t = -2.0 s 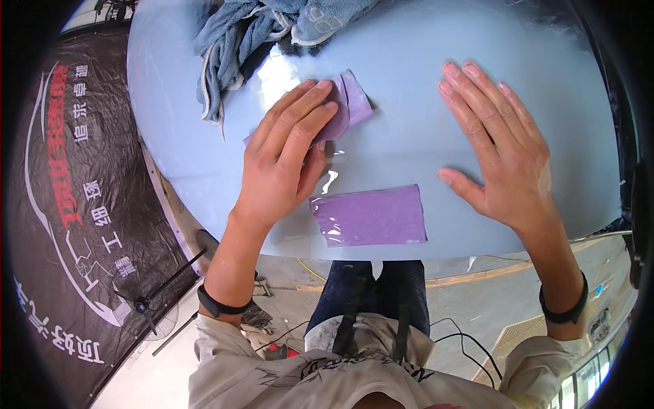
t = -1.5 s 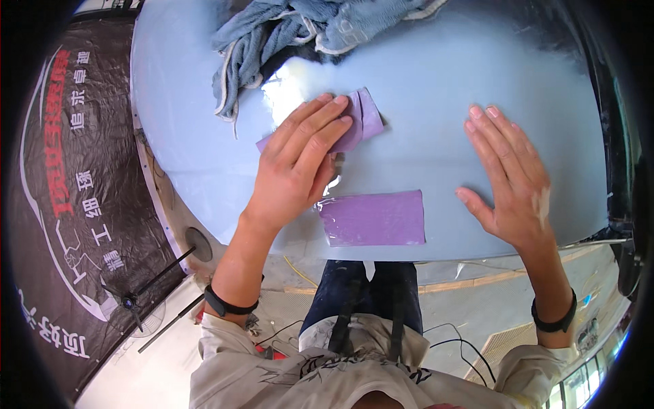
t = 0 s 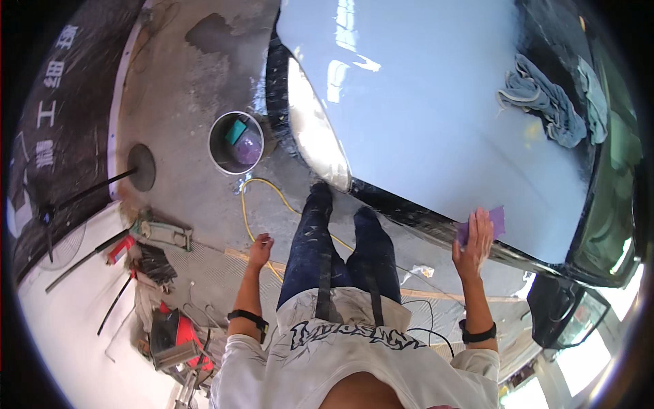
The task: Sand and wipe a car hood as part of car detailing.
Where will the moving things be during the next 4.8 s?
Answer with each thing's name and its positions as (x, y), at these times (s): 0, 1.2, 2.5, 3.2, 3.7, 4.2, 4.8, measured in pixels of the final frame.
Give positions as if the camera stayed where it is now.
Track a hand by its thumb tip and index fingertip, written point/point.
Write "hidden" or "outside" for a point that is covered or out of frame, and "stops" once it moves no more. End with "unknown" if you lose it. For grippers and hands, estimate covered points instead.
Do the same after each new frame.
purple sandpaper sheet: (482, 226) (226, 258) (411, 171) (549, 155) (577, 207) (541, 174) (564, 221)
blue-gray towel: (542, 100) (521, 77) (565, 178) outside stops
left hand: (270, 239)/(266, 234) (224, 244)/(213, 233) (391, 162)/(391, 156) (524, 172)/(542, 147) (561, 219)/(578, 203) (505, 183)/(527, 166) (543, 234)/(557, 220)
right hand: (458, 239)/(473, 213) (494, 75)/(517, 64) (553, 162)/(566, 163) (564, 210)/(578, 208) (570, 222)/(582, 211) (516, 174)/(539, 146) (559, 214)/(573, 197)

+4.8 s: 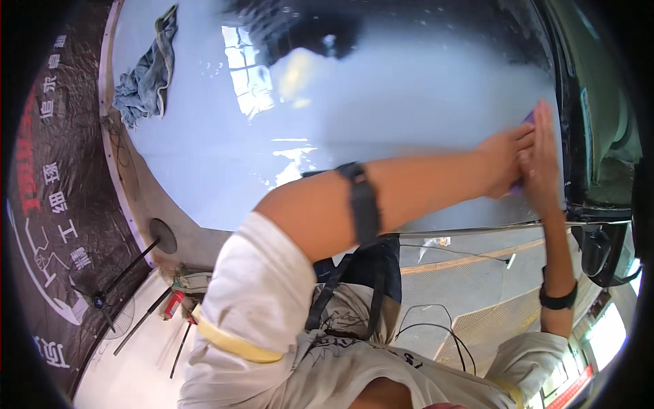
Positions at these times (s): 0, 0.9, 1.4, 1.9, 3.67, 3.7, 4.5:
purple sandpaper sheet: (524, 151) (530, 124) (319, 105) (316, 107) (373, 60) (404, 57) (515, 77)
left hand: (507, 181)/(525, 149) (521, 162)/(534, 126) (328, 148)/(344, 95) (327, 142)/(348, 84) (372, 114)/(398, 61) (404, 109)/(431, 57) (506, 123)/(527, 86)
right hand: (513, 142)/(531, 102) (522, 119)/(534, 77) (336, 120)/(337, 55) (420, 144)/(439, 86) (551, 136)/(570, 110) (555, 137)/(573, 111) (545, 135)/(560, 109)

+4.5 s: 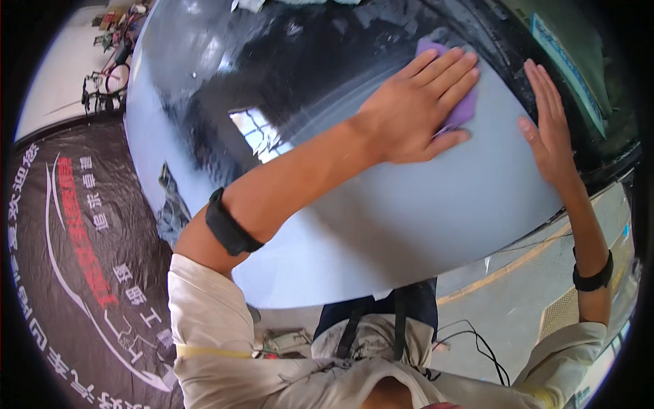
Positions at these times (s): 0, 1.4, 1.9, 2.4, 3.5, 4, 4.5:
purple sandpaper sheet: (450, 87) hidden (332, 352) (371, 364) (388, 395) (344, 353) (190, 279)
blue-gray towel: (172, 210) (172, 210) (180, 213) (188, 217) (310, 244) (258, 280) (185, 267)
left hand: (460, 152)/(471, 85) (293, 326)/(292, 321) (324, 349)/(330, 345) (361, 362)/(368, 358) (384, 394)/(394, 391) (339, 349)/(348, 346) (197, 280)/(184, 270)
right hand: (528, 125)/(535, 76) (257, 158)/(222, 125) (199, 223)/(175, 195) (208, 218)/(189, 208) (318, 245)/(315, 238) (267, 271)/(260, 265) (223, 260)/(194, 245)

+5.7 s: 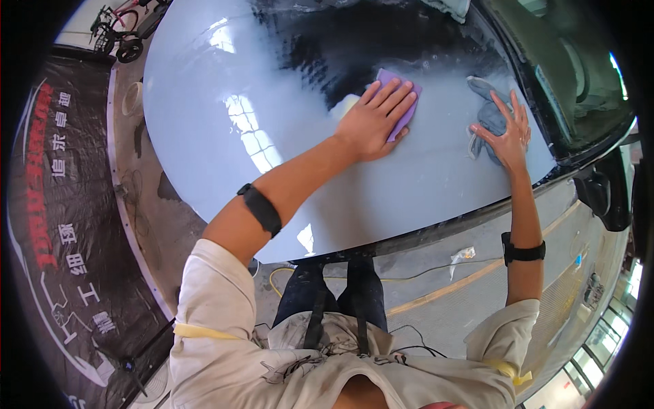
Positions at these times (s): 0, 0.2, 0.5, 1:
purple sandpaper sheet: (396, 104) (392, 98) (396, 98) (466, 101)
blue-gray towel: (493, 121) (480, 102) (493, 118) (534, 153)
left hand: (405, 128)/(415, 93) (398, 123)/(411, 89) (410, 125)/(419, 87) (465, 127)/(480, 98)
right hand: (479, 123)/(493, 95) (458, 96)/(473, 76) (485, 117)/(500, 103) (532, 140)/(544, 138)

